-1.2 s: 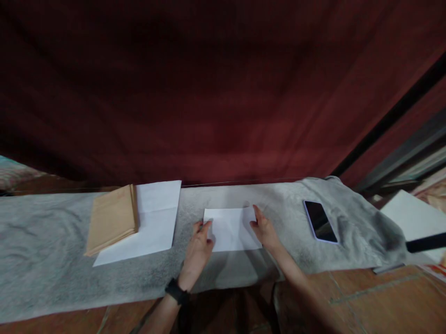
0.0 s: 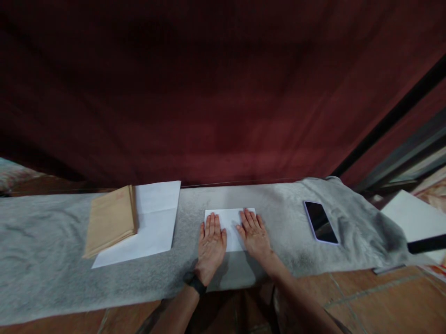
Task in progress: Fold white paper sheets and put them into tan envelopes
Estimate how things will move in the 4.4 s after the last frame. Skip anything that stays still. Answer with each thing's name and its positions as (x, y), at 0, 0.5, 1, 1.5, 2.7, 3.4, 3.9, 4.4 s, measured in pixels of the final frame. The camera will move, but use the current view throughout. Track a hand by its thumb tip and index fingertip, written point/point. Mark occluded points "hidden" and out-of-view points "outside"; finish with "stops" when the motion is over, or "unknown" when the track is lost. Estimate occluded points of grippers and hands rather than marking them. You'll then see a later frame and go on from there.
left hand: (221, 233)/(218, 216) (223, 235)/(217, 220) (232, 228)/(230, 214) (213, 222)/(210, 211) (232, 231)/(226, 216) (227, 234)/(227, 218) (216, 233)/(211, 218) (225, 227)/(223, 213)
right hand: (240, 227)/(241, 213) (246, 224)/(248, 210) (235, 227)/(230, 215) (238, 225)/(239, 211) (238, 230)/(234, 217) (232, 235)/(229, 222) (241, 231)/(242, 216) (238, 224)/(238, 211)

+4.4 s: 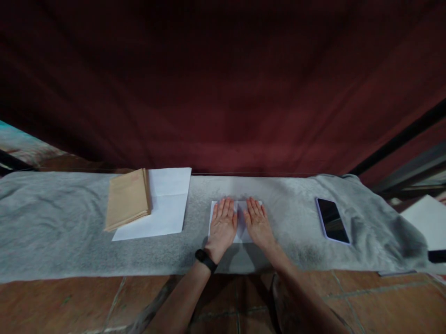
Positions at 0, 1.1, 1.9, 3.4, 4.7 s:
right hand: (246, 214)/(247, 202) (255, 221)/(259, 205) (253, 228)/(255, 212) (243, 224)/(241, 210) (251, 228)/(251, 211)

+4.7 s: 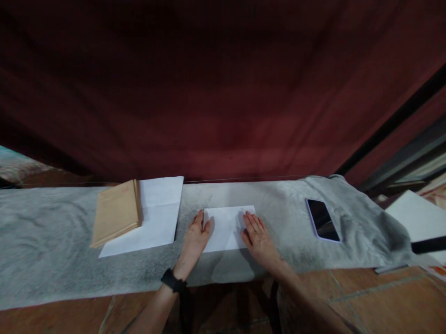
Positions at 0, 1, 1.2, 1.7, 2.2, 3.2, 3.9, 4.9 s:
folded white paper sheet: (229, 228) (241, 214) (235, 222) (234, 230) stops
left hand: (208, 221)/(204, 211) (228, 220)/(223, 209) (219, 218)/(206, 204) (215, 223)/(214, 207) (232, 233)/(233, 218) (223, 229)/(219, 214) (232, 233)/(233, 217) (219, 228)/(215, 213)
right hand: (244, 234)/(244, 216) (259, 212)/(255, 209) (262, 218)/(261, 213) (262, 230)/(258, 218) (235, 232)/(233, 218) (261, 229)/(257, 220) (238, 228)/(234, 216) (247, 226)/(252, 211)

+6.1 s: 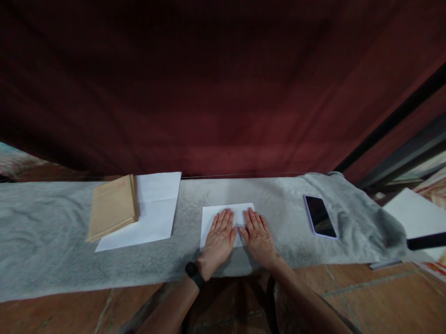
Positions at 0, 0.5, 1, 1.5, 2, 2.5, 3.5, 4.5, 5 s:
folded white paper sheet: (231, 225) (232, 225) (231, 226) (230, 226) (229, 227) (231, 225) (232, 226) (233, 219) (216, 205)
left hand: (233, 229)/(231, 213) (232, 220)/(231, 206) (231, 233)/(232, 217) (225, 230)/(224, 214) (217, 230)/(212, 212) (226, 235)/(227, 217) (231, 239)/(227, 221) (241, 242)/(239, 217) (209, 210)/(214, 208)
right hand: (242, 230)/(245, 213) (243, 229)/(246, 213) (240, 224)/(242, 211) (231, 224)/(232, 210) (244, 223)/(246, 209) (236, 231)/(236, 215) (259, 229)/(260, 221) (257, 219)/(257, 217) (250, 220)/(250, 211)

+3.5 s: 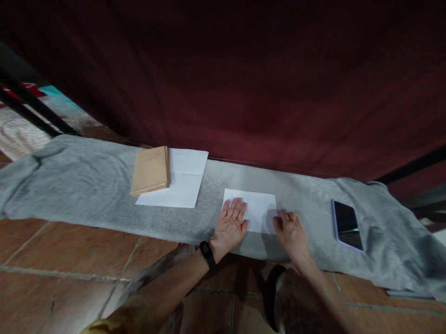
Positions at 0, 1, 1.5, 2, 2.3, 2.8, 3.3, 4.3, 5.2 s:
folded white paper sheet: (249, 211) (255, 204) (242, 187) (248, 196) (252, 207) (252, 213) stops
left hand: (248, 222)/(246, 205) (258, 227)/(261, 204) (236, 190)/(238, 190) (236, 194)/(231, 189) (231, 199)/(223, 186) (228, 212)/(231, 198) (247, 215)/(250, 201) (246, 216)/(248, 200) (238, 210)/(237, 195)
right hand: (277, 220)/(278, 213) (281, 209)/(279, 208) (272, 208)/(272, 201) (274, 207)/(271, 205) (278, 207)/(274, 208) (280, 208)/(277, 201) (251, 212)/(250, 201) (258, 215)/(262, 200) (267, 215)/(274, 203)

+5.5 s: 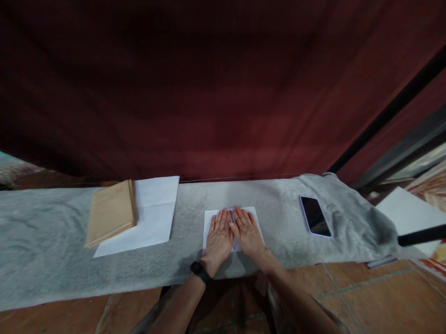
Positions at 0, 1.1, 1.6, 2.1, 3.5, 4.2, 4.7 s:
left hand: (229, 229)/(230, 214) (219, 230)/(216, 215) (226, 232)/(222, 217) (214, 222)/(216, 211) (236, 238)/(237, 220) (243, 252)/(242, 230) (227, 248)/(223, 226)
right hand: (233, 226)/(233, 213) (258, 223)/(257, 217) (261, 219)/(260, 221) unknown

